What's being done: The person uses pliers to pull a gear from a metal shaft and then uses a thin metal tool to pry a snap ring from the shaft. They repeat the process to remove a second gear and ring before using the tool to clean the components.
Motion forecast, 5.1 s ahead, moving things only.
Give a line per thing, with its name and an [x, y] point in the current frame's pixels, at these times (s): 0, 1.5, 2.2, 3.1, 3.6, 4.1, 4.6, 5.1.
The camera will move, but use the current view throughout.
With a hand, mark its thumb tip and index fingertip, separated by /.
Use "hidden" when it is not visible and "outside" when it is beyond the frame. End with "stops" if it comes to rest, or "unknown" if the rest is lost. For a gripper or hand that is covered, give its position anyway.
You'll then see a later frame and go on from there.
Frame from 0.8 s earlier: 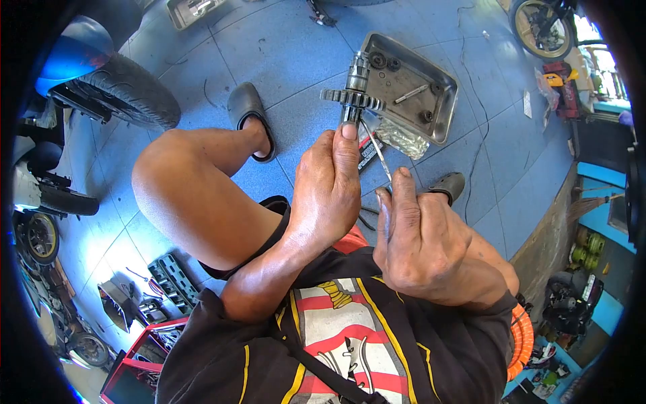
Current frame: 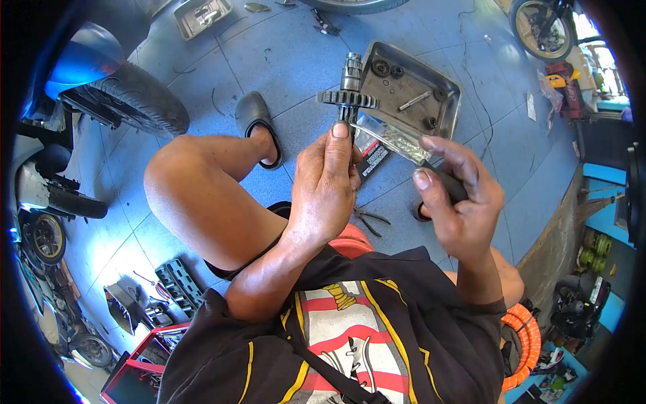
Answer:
metal shaft with gear: [347, 102] [353, 100] [377, 100] [367, 107] [374, 110] [376, 110] [370, 102] [366, 101]
thin screwdriver with dark handle: [419, 165] [400, 143] [402, 155] [420, 132] [419, 126] [411, 147] [429, 134] [424, 148]
left hand: [337, 122]/[356, 157] [348, 126]/[356, 160] [366, 133]/[370, 167] [342, 119]/[376, 167] [366, 135]/[370, 171] [370, 137]/[369, 168] [367, 131]/[370, 160] [367, 130]/[383, 150]
right hand: [419, 175]/[429, 152] [404, 153]/[406, 147] [397, 167]/[401, 161] [437, 144]/[437, 122] [446, 134]/[447, 118] [447, 163]/[451, 149] [453, 153]/[450, 126] [401, 158]/[407, 161]

